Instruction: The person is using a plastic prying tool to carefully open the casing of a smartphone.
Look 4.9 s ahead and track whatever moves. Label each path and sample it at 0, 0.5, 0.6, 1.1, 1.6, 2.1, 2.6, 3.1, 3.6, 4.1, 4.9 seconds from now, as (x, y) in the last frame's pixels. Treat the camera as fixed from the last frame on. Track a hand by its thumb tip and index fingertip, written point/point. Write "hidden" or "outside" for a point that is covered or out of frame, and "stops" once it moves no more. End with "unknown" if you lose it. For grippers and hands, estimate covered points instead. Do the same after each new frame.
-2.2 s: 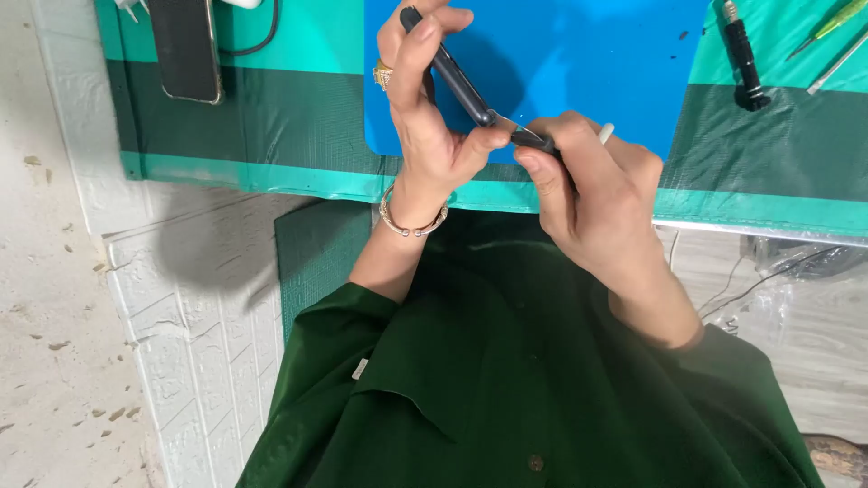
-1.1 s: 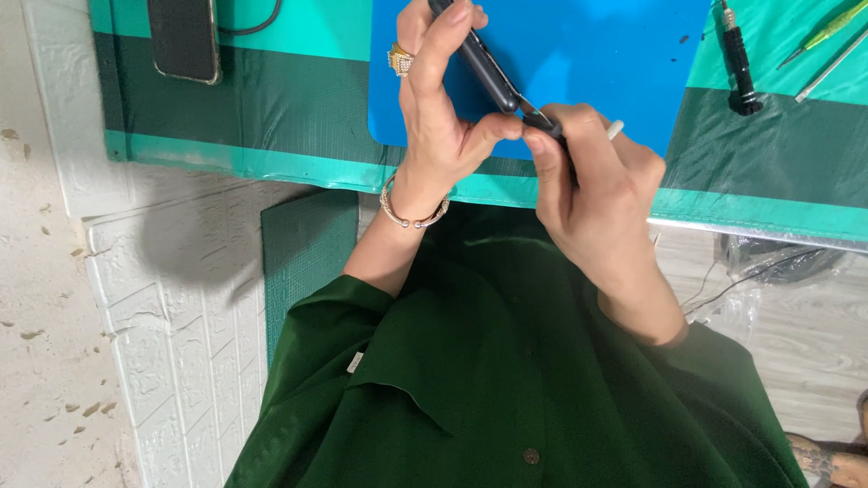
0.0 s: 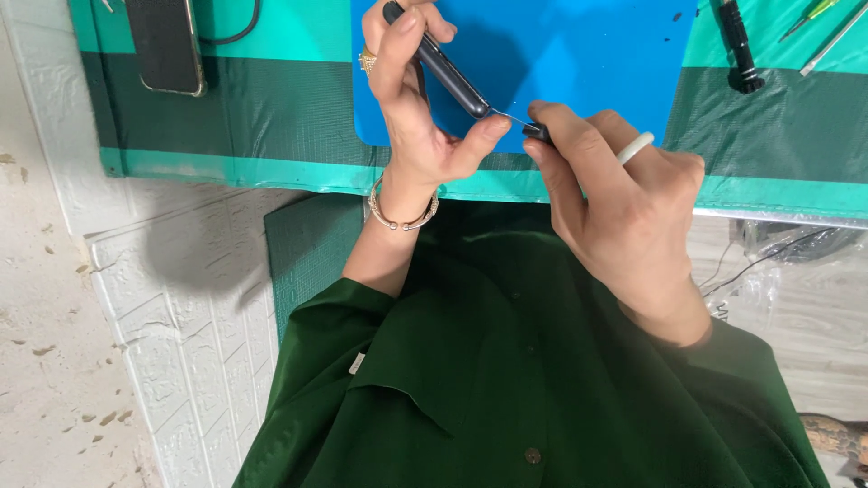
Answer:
dark smartphone without a cover: (441, 64) (439, 64) (439, 63) (439, 62) (443, 59) (451, 69) (456, 68) (453, 106) (463, 116) (442, 87) (479, 105)
black-handled pry blade: (538, 131) (538, 134) (537, 134) (531, 136) (530, 135) (532, 141) (532, 138) (517, 139) (515, 154) (575, 162) (551, 223)
left hand: (503, 120)/(419, 24) (499, 124)/(419, 22) (501, 124)/(416, 21) (498, 128)/(428, 34) (502, 129)/(431, 26) (505, 140)/(433, 30) (512, 132)/(439, 33) (504, 116)/(438, 80) (504, 120)/(439, 120) (507, 112)/(403, 20) (452, 64)/outside
right hand: (532, 139)/(542, 108) (532, 139)/(542, 108) (530, 141)/(540, 110) (525, 144)/(540, 112) (523, 144)/(546, 120) (528, 140)/(554, 125) (549, 135)/(566, 131) (530, 150)/(532, 121) (525, 141)/(526, 142) (567, 183)/(548, 102) (548, 230)/(538, 200)

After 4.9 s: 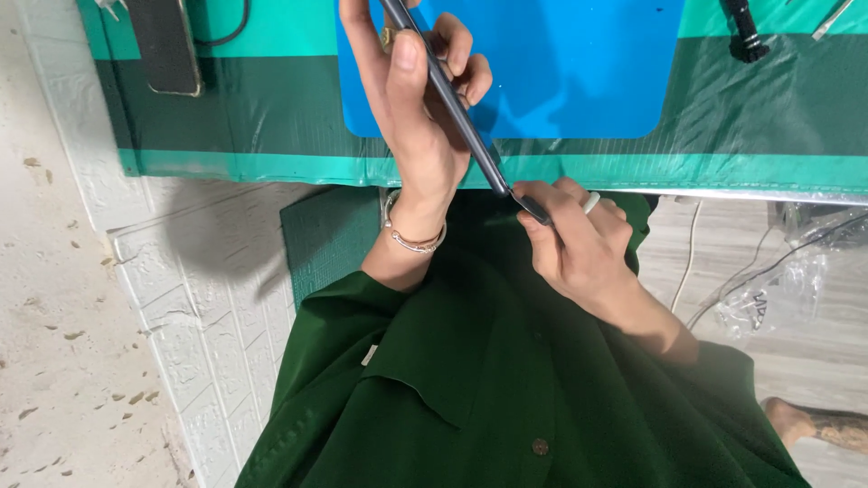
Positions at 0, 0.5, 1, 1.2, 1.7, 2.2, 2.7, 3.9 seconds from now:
black-handled pry blade: (533, 209) (537, 200) (539, 198) (538, 195) (529, 186) (525, 188) (506, 198) (539, 190)
left hand: (410, 49)/outside (409, 45)/outside (407, 46)/outside (404, 49)/(377, 3) (411, 56)/(355, 11) (409, 35)/(377, 1) (390, 31)/(406, 6) (406, 38)/outside
right hand: (528, 215)/(521, 185) (526, 206)/(526, 179) (530, 206)/(530, 182) (532, 203)/(528, 182) (521, 197)/(522, 175) (514, 195)/(512, 178) (499, 200)/(504, 181) (524, 197)/(518, 191)

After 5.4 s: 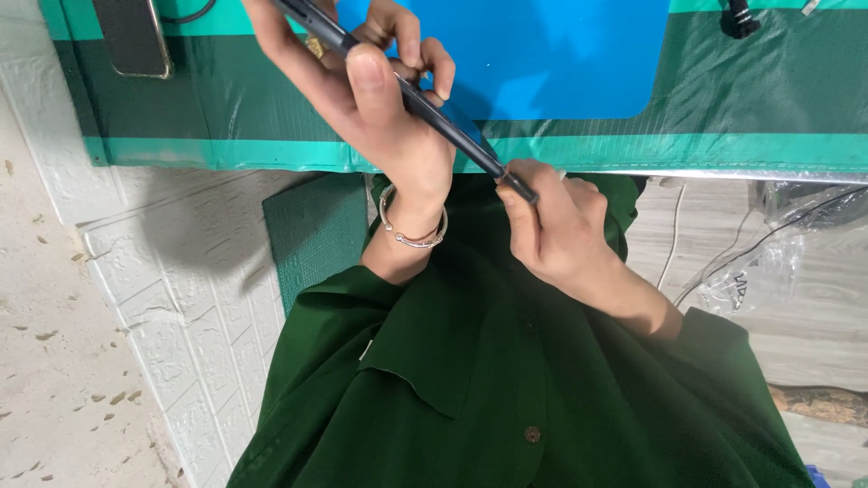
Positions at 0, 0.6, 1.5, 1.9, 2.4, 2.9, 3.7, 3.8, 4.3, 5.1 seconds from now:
dark smartphone without a cover: (403, 92) (395, 85) (436, 68) (449, 70) (454, 83) (454, 98) (457, 102) (458, 101) (468, 103) (485, 117)
black-handled pry blade: (521, 188) (550, 179) (578, 152) (528, 140) (519, 137) (525, 139) (512, 128) (511, 127) (509, 130) (528, 140)
left hand: (359, 61)/outside (340, 52)/outside (415, 79)/outside (489, 150)/(446, 16) (502, 140)/(439, 42) (508, 140)/(465, 61) (502, 140)/(455, 69) (506, 139)/(452, 72) (510, 141)/(452, 75) (534, 158)/(482, 79)
right hand: (507, 192)/(506, 175) (565, 197)/(515, 165) (575, 163)/(560, 117) (535, 151)/(537, 141) (528, 151)/(532, 133) (533, 154)/(534, 126) (543, 119)/(525, 124) (548, 111)/(529, 121) (553, 120)/(526, 129) (551, 139)/(543, 144)

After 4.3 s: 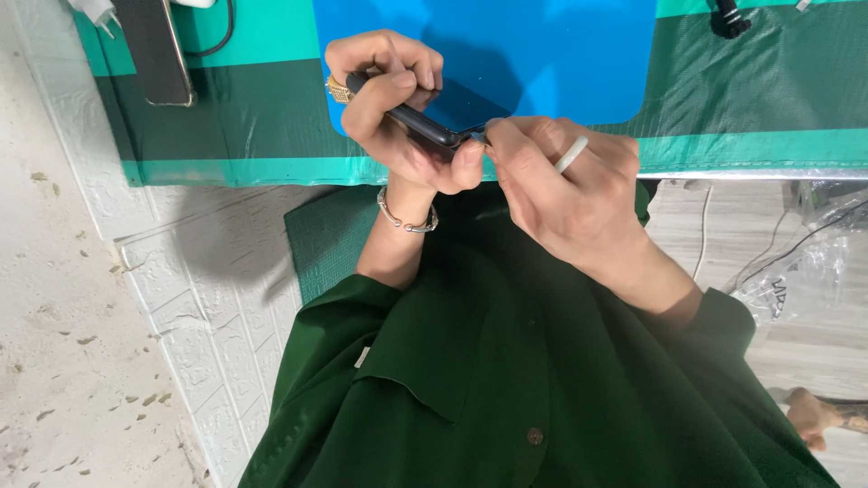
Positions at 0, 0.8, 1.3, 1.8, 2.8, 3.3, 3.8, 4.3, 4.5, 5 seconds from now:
dark smartphone without a cover: (427, 111) (446, 123) (414, 121) (429, 118) (426, 110) (400, 81) (419, 89) (417, 94) stops
black-handled pry blade: (479, 136) (498, 143) (494, 153) (500, 143) (511, 153) (504, 151) (513, 163) (512, 169) (512, 169) (526, 146)
left hand: (470, 145)/(412, 86) (496, 160)/(439, 89) (491, 168)/(414, 86) (508, 158)/(429, 86) (499, 124)/(427, 74) (423, 131)/(362, 27) (435, 147)/(366, 59) (434, 152)/(367, 72) (437, 153)/(367, 74) (446, 155)/(375, 72)
right hand: (521, 124)/(495, 133) (523, 142)/(514, 147) (510, 177)/(497, 133) (522, 169)/(514, 164) (515, 169)/(506, 143) (501, 162)/(492, 136) (480, 175)/(487, 164) (473, 185)/(483, 157) (472, 186)/(482, 157) (492, 158)/(508, 135)

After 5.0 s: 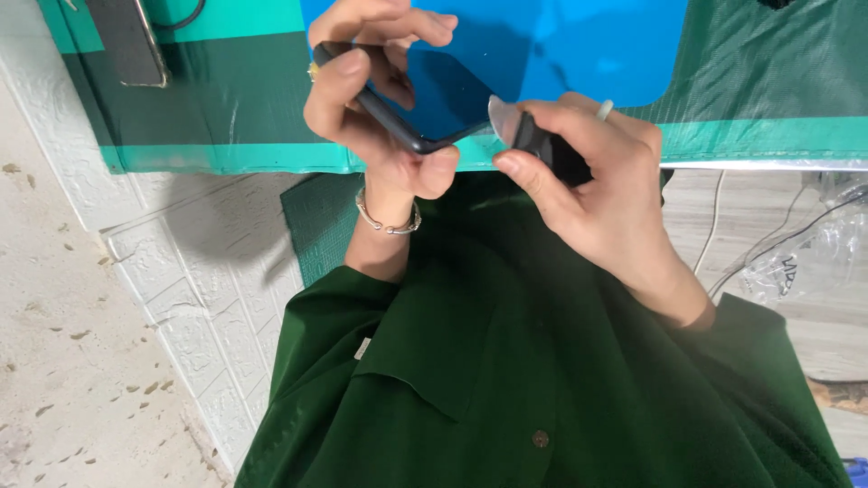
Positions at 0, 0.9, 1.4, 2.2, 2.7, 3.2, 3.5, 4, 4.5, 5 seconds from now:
dark smartphone without a cover: (414, 95) (416, 116) (451, 161) (495, 155) (549, 61) (548, 22) (564, 26) (564, 22) (557, 30) (577, 39)
black-handled pry blade: (538, 140) (610, 7) stops
left hand: (447, 158)/(361, 66) (417, 159)/outside (400, 211)/outside (477, 216)/outside (577, 193)/outside (584, 94)/outside (589, 102)/outside (593, 76)/outside (590, 79)/outside (598, 89)/outside
right hand: (500, 157)/(518, 129) (475, 174)/(470, 57) (493, 221)/(471, 138) (522, 208)/(509, 134) (592, 106)/(567, 71) (595, 59)/(619, 139) (612, 63)/(634, 152) (607, 59)/(585, 10) (609, 51)/(592, 9) (626, 58)/outside

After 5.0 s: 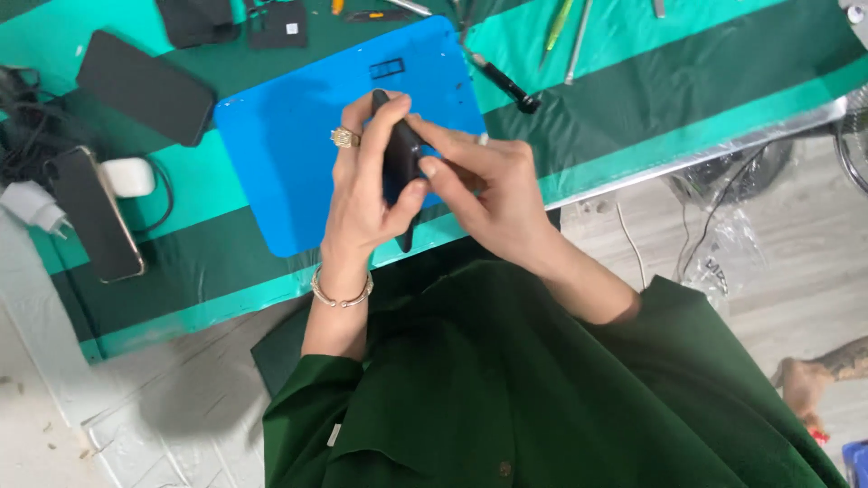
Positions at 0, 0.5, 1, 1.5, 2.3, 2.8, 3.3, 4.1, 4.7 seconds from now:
dark smartphone without a cover: (403, 160) (388, 168) (392, 179) (375, 176) (289, 179) (319, 155) (314, 162) (343, 164) (347, 175)
black-handled pry blade: (445, 137) (445, 137) (445, 137) (445, 137) (430, 132) (461, 181) (447, 223) (436, 211) (415, 167)
left hand: (422, 179)/(404, 102) (408, 189)/(403, 112) (413, 192)/(404, 128) (388, 197)/(383, 122) (208, 153)/(219, 77) (239, 128)/(236, 67) (254, 187)/(158, 107) (338, 176)/(321, 125) (354, 204)/(343, 130)
right hand: (429, 162)/(412, 117) (406, 157)/(369, 97) (425, 168)/(370, 115) (397, 166)/(358, 105) (436, 151)/(432, 119) (421, 210)/(418, 161) (403, 205)/(396, 179) (403, 203)/(400, 187) (373, 207)/(346, 131)

